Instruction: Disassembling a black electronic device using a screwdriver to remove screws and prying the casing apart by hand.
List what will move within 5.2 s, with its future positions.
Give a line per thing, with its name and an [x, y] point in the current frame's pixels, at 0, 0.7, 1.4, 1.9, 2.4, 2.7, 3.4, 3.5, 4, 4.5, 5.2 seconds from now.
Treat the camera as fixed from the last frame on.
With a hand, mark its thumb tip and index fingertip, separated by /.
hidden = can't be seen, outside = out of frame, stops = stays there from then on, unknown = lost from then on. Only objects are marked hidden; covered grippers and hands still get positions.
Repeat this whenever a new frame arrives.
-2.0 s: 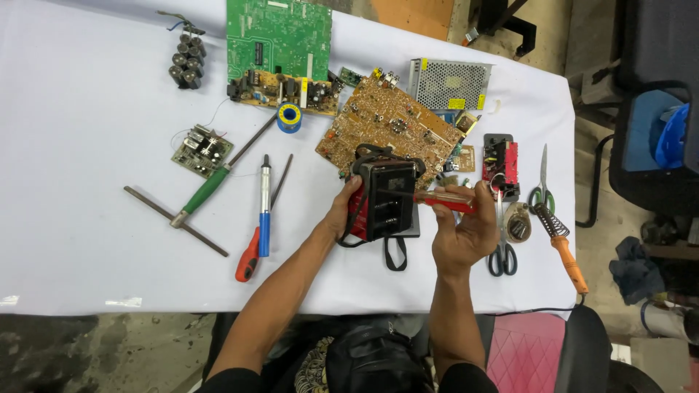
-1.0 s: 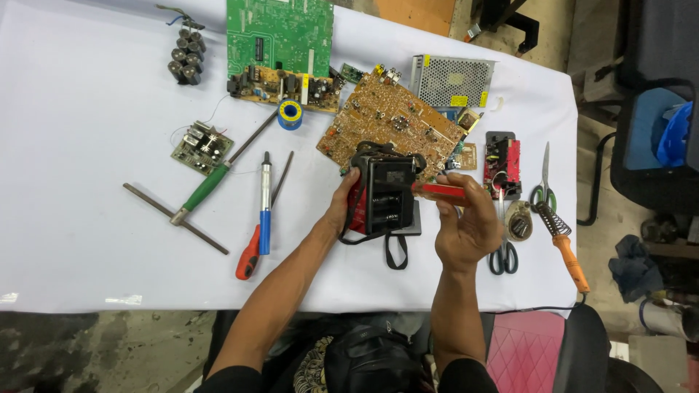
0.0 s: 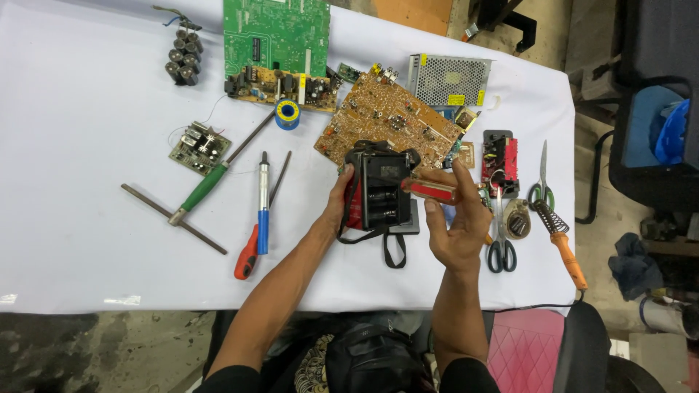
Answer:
screwdriver with translucent red handle: [415, 187] [426, 194] [422, 181] [425, 184] [429, 184] [443, 190] [452, 182] [453, 181] [433, 173] [428, 168] [434, 172]
left hand: [360, 159]/[386, 162] [360, 169]/[373, 168] [362, 159]/[387, 162] [361, 164]/[384, 168] [367, 166]/[375, 164] [362, 167]/[377, 167] [366, 166]/[376, 165] [368, 167]/[376, 165] [371, 166]/[378, 167] [363, 162]/[389, 167] [362, 166]/[382, 170]
right hand: [429, 196]/[457, 161] [439, 204]/[471, 176] [438, 191]/[466, 162] [432, 196]/[473, 167] [442, 190]/[495, 166] [448, 190]/[515, 174] [469, 185]/[536, 176] [467, 183]/[532, 174] [451, 185]/[492, 159] [444, 178]/[470, 151] [456, 183]/[481, 144]

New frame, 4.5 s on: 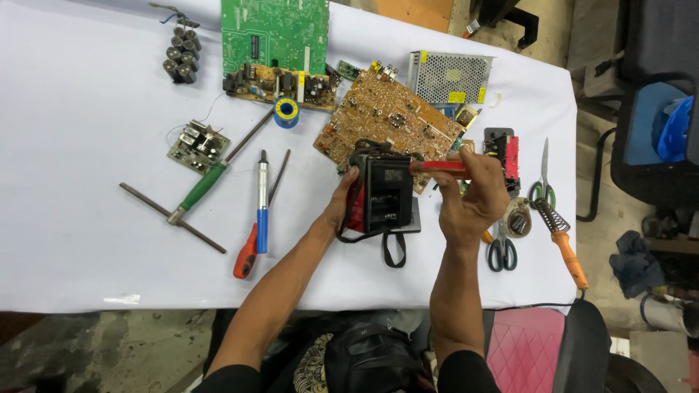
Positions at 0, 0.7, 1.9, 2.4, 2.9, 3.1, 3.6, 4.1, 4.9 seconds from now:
screwdriver with translucent red handle: [425, 167] [431, 171] [458, 184] [489, 179] [477, 204] [471, 209] [453, 214] [453, 229] [450, 225]
left hand: [360, 161]/[387, 165] [359, 165]/[380, 168] [368, 169]/[388, 177] [345, 156]/[366, 155] [349, 157]/[371, 158] [347, 157]/[369, 157] [344, 158]/[368, 154] [351, 162]/[372, 161] [349, 161]/[369, 161]
right hand: [441, 177]/[467, 149] [453, 182]/[478, 143] [429, 176]/[421, 167] [462, 176]/[508, 150] [459, 202]/[497, 181] [451, 206]/[489, 187] [421, 209]/[441, 208] [484, 245]/[517, 231] [486, 247]/[505, 216]

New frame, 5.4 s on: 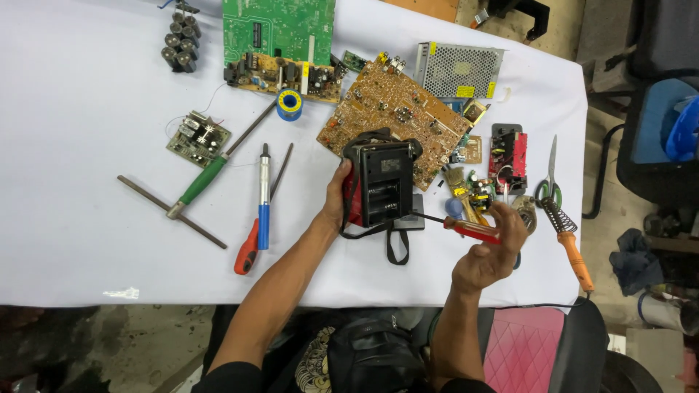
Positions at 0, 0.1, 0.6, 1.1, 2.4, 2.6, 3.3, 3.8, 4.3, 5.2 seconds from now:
screwdriver with translucent red handle: [457, 225] [456, 226] [457, 225] [456, 220] [454, 252] [430, 245] [419, 245] [411, 242] [399, 234] [403, 234]
right hand: [483, 251]/[516, 214] [480, 239]/[507, 217] [486, 242]/[517, 222] [485, 238]/[515, 215] [480, 274]/[532, 258] [445, 265]/[491, 246] [427, 265]/[471, 248] [407, 262]/[449, 239] [415, 255]/[418, 227] [416, 251]/[423, 230]

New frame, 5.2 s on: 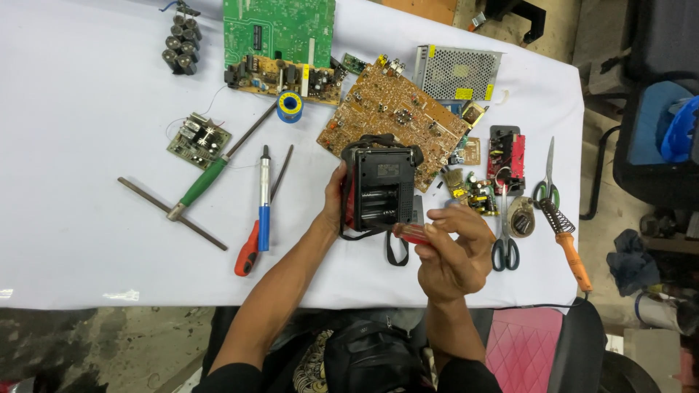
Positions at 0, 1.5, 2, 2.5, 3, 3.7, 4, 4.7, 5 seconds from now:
screwdriver with translucent red handle: [404, 231] [510, 237] [462, 237] [456, 231] stops
black battery cover: [417, 210] [417, 210] [417, 210] [418, 211] [441, 211] [390, 214] stops
left hand: [349, 157]/[384, 156] [351, 157]/[374, 156] [341, 156]/[374, 156] [346, 163]/[367, 168] [349, 159]/[374, 166] [344, 162]/[361, 169] [343, 164]/[363, 166] [344, 164]/[369, 165] [346, 168]/[367, 171]
right hand: [416, 249]/[423, 229] [518, 244]/[544, 261] [448, 250]/[453, 254] [395, 229]/[423, 205] [427, 228]/[448, 211] [371, 237]/[392, 214] [367, 235]/[388, 214] [371, 236]/[384, 208] [372, 238]/[380, 212]

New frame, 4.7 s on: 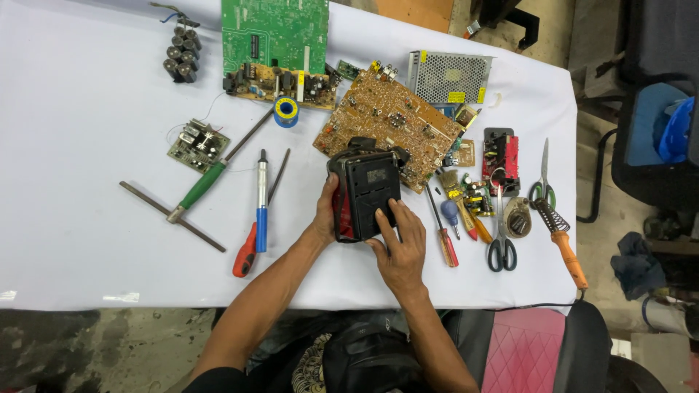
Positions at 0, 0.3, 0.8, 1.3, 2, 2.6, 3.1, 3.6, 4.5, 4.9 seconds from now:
black and red portable radio: [367, 195] [367, 196] [371, 202] [371, 204] [363, 193] [405, 195] [376, 193] [379, 194] [380, 202] [381, 205]
left hand: [336, 169]/[361, 170] [338, 172]/[359, 175] [343, 172]/[363, 180] [347, 173]/[369, 181] [332, 160]/[362, 167] [383, 207]/[352, 159] [377, 205]/[352, 159] [378, 212]/[349, 162] [381, 227]/[353, 174] [383, 231]/[356, 176]
right hand: [364, 238]/[377, 211] [365, 241]/[372, 215] [364, 247]/[371, 220] [363, 248]/[371, 203] [357, 241]/[361, 206] [426, 225]/[436, 182] [397, 204]/[411, 169] [409, 215]/[429, 199] [394, 216]/[401, 183] [409, 199]/[402, 178]

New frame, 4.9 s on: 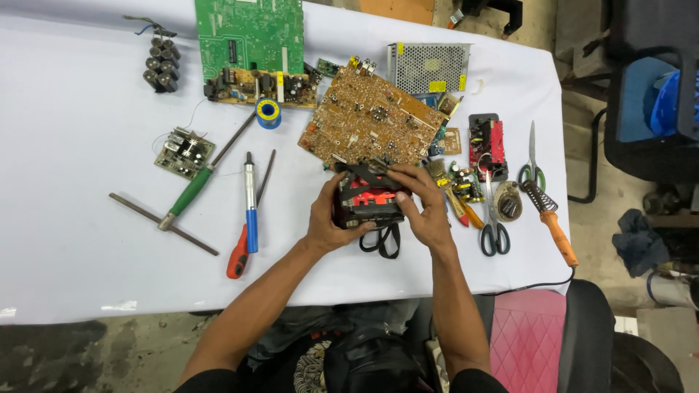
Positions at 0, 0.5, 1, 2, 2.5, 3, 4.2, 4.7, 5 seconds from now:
black and red portable radio: [370, 200] [370, 203] [370, 206] [368, 191] stops
left hand: [375, 225]/[344, 173] [373, 228]/[343, 176] [374, 229]/[345, 179] [368, 203]/[340, 155] [362, 195]/[330, 148] [360, 198]/[325, 153] [352, 197]/[345, 192] stops
right hand: [398, 192]/[390, 172] [382, 206]/[377, 174] [393, 213]/[379, 180] [384, 203]/[402, 179] [385, 196]/[399, 193] stops

